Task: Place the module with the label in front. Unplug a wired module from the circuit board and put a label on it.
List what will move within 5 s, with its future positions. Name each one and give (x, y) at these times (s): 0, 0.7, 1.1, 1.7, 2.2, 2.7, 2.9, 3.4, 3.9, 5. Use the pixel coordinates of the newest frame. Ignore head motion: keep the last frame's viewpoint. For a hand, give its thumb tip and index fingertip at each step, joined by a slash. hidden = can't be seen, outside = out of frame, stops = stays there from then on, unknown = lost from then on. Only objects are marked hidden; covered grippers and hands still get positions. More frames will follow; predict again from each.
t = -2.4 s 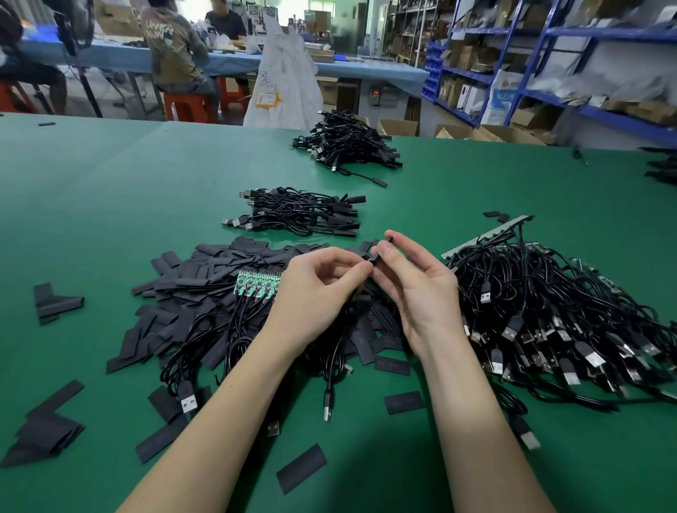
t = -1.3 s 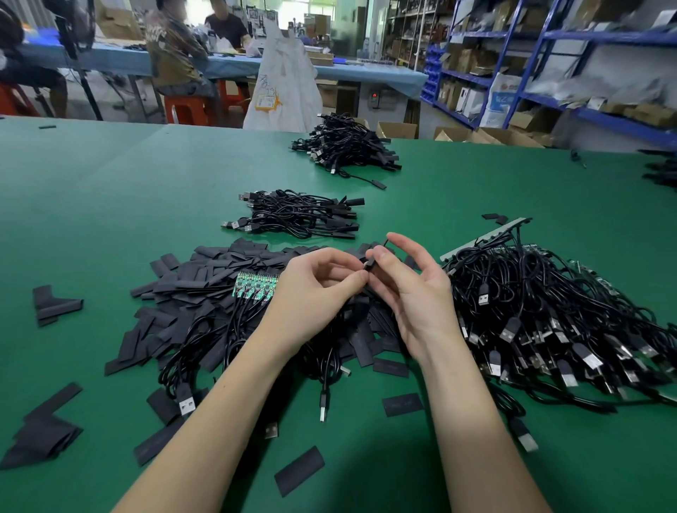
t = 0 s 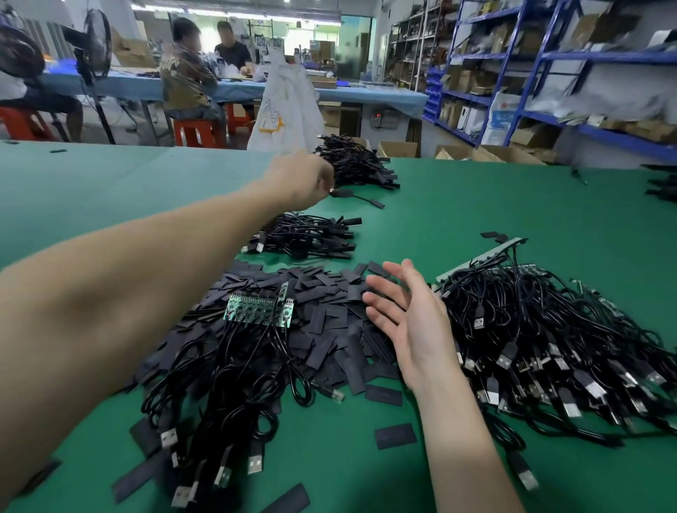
green circuit board panel with cables: (259, 311) (260, 313) (266, 320) (265, 306) (266, 309) (263, 308) (264, 308) (250, 303) (266, 295) hidden
module with black USB cable: (296, 215) (289, 233) hidden hidden hidden hidden hidden hidden hidden hidden
module with loose-wired USB cable: (296, 376) (296, 376) (292, 427) (293, 425) (290, 425) (290, 429) (291, 430) (287, 434) (293, 430) (317, 425)
left hand: (322, 187)/(328, 192) (275, 287)/(292, 290) (301, 327)/(315, 330) (288, 287)/(298, 291) (306, 252)/(278, 301) (293, 238)/(272, 294) (293, 241)/(274, 297) (281, 242)/(260, 293) (314, 295)/(305, 297) (283, 276)/(280, 248)
right hand: (404, 261)/(380, 264) (336, 285)/(325, 287) (318, 299)/(311, 301) (297, 304)/(304, 306) (298, 298)/(301, 296) (290, 299)/(292, 294) (291, 302)/(293, 297) (289, 297)/(293, 291) (315, 291)/(316, 283) (308, 346)/(297, 334)

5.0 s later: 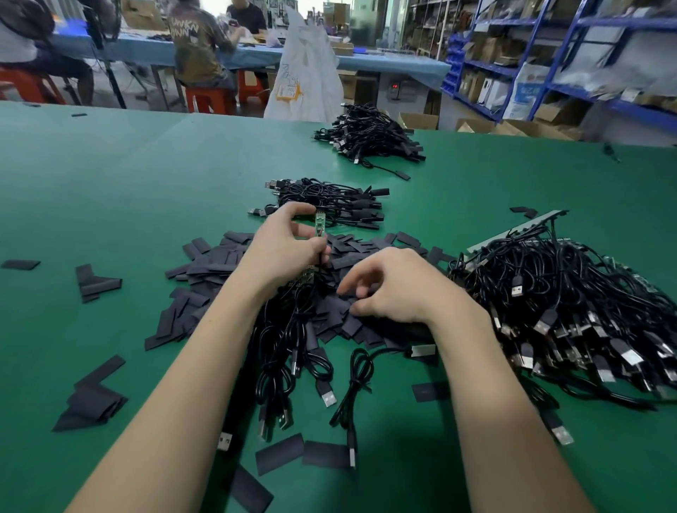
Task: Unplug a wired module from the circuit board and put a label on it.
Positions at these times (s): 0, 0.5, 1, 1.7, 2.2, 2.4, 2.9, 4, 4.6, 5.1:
module with black USB cable: (301, 296) (299, 299) (320, 298) (321, 296) (321, 300) (321, 300) (319, 300) (325, 300) (328, 300) (334, 299)
black sleeve label: hidden (346, 278) (375, 243) (383, 239) (403, 222) (405, 219) (404, 220) (395, 228) stops
left hand: (321, 240)/(318, 213) (331, 242)/(333, 226) (358, 245)/(364, 234) (368, 246)/(370, 233) (372, 247)/(377, 237) (372, 246)/(377, 238) (372, 248)/(378, 239) (377, 250)/(372, 250) (376, 255)/(370, 252) (381, 246)/(377, 249)
right hand: (347, 307)/(338, 295) (346, 278)/(341, 277) (384, 234)/(385, 232) (381, 226)/(388, 219) (399, 222)/(399, 216) (400, 222)/(403, 216) (399, 223)/(402, 217) (397, 227)/(387, 226) (394, 231)/(387, 227) (392, 224)/(400, 203)

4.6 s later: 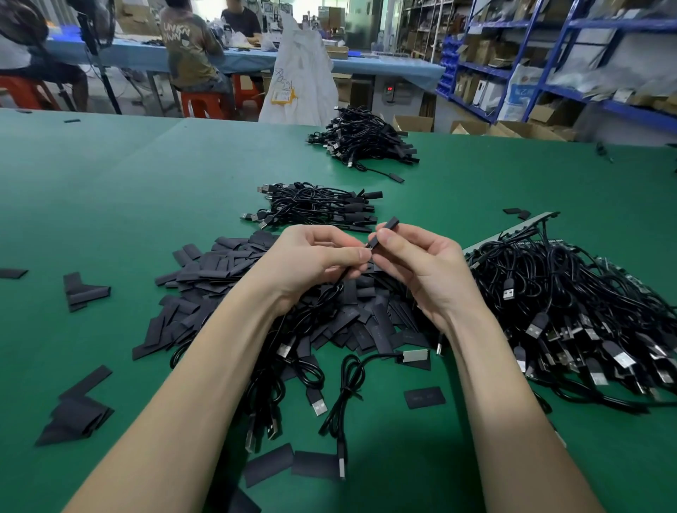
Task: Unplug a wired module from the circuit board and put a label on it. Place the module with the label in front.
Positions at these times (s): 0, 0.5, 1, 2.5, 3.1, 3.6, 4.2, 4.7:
green circuit board panel with cables: (264, 278) (264, 278) (264, 278) (264, 278) (274, 281) (274, 267) stops
module with black USB cable: (317, 307) (324, 305) (325, 305) (306, 205) (309, 210) hidden hidden hidden
black sleeve label: (383, 233) (385, 231) (388, 233) (358, 221) (356, 220) hidden hidden hidden
left hand: (366, 260)/(360, 257) (371, 250)/(367, 254) (372, 250)/(369, 252) (340, 225)/(332, 228) (286, 269)/(290, 272) (304, 253)/(304, 260) (300, 202)/(302, 258) (294, 206)/(301, 248)
right hand: (383, 236)/(376, 231) (382, 229)/(389, 207) (384, 231)/(390, 214) (388, 235)/(374, 236) (312, 277)/(309, 281) (303, 263)/(311, 265) (298, 265)/(302, 263) (321, 245)/(324, 242)

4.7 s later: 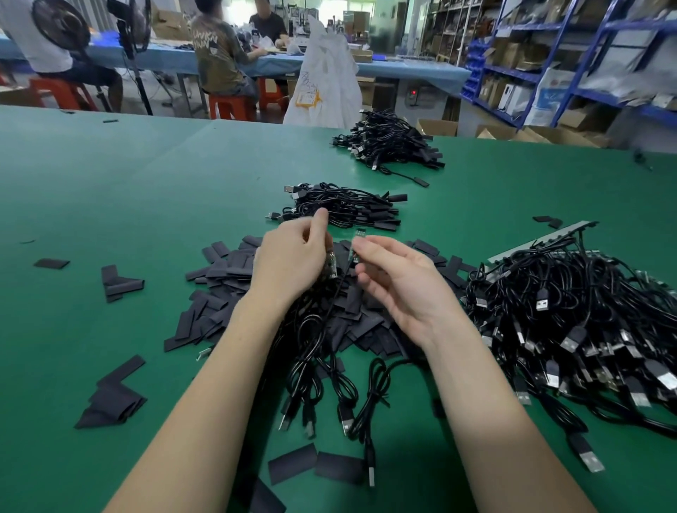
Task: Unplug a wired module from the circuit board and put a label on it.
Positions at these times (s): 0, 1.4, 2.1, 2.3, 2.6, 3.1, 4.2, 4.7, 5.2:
module with black USB cable: (315, 326) (327, 326) (326, 324) (324, 328) (325, 329) (326, 330) (328, 330) stops
black sleeve label: hidden (411, 265) (409, 267) (397, 264) (391, 269) (413, 254) (430, 248) (416, 250) (413, 246)
left hand: (323, 207)/(328, 249) (362, 264)/(364, 258) (363, 264)/(367, 259) (372, 263)/(376, 256) (377, 269)/(381, 260) (378, 268)/(382, 262) (389, 272)/(397, 263) (395, 265)/(391, 260) (396, 267)/(387, 256)
right hand: (350, 246)/(353, 244) (413, 258)/(414, 265) (411, 280)/(400, 264) (398, 278)/(389, 255) (382, 280)/(386, 259) (403, 266)/(408, 251) (429, 251)/(422, 240) (414, 253)/(408, 241) (410, 250)/(403, 241)

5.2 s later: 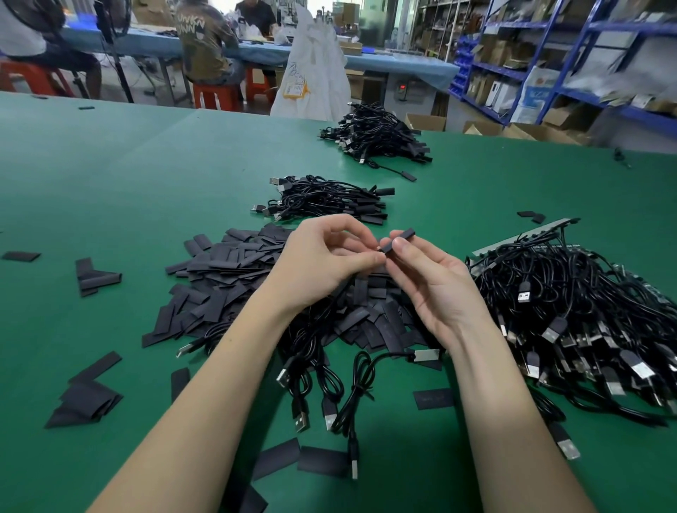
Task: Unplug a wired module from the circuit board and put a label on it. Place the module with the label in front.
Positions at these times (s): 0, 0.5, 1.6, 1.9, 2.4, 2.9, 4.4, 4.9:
module with black USB cable: (316, 320) (317, 321) (325, 319) (325, 318) (326, 319) (331, 318) (333, 195) (321, 201)
black sleeve label: (399, 240) (401, 240) (407, 237) (401, 238) (400, 240) (393, 239) (386, 172) (371, 209)
left hand: (382, 261)/(373, 249) (380, 260)/(374, 254) (385, 260)/(383, 254) (381, 259)/(379, 253) (383, 259)/(373, 252) (376, 259)/(370, 251) (353, 168)/(356, 170) (344, 217)/(333, 213)
right hand: (396, 243)/(389, 235) (397, 242)/(392, 234) (404, 242)/(397, 232) (400, 245)/(395, 230) (398, 247)/(391, 237) (392, 241)/(396, 214) (444, 222)/(418, 223) (435, 224)/(413, 226)

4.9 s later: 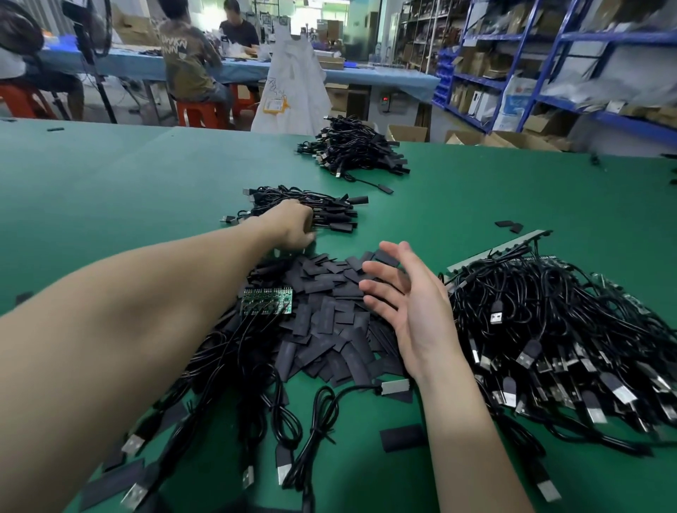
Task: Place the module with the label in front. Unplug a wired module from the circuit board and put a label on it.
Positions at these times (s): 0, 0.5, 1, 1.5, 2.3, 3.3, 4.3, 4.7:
green circuit board panel with cables: (267, 301) (272, 300) (280, 294) (274, 290) (238, 296) (217, 307) stops
module with black USB cable: hidden hidden hidden hidden (261, 348) (321, 374) (290, 381) (292, 380)
left hand: (315, 235)/(304, 231) (287, 258)/(286, 267) (296, 256)/(277, 284) (285, 222)/(262, 286) (268, 234)/(247, 286) (367, 276)/(360, 288) (313, 279)/(313, 282) (313, 278)/(314, 282)
right hand: (400, 243)/(377, 245) (371, 257)/(353, 261) (304, 282)/(310, 284) (291, 288)/(293, 285) (313, 287)/(310, 283) (357, 280)/(352, 280) (335, 265)/(324, 264) (336, 268)/(339, 254)

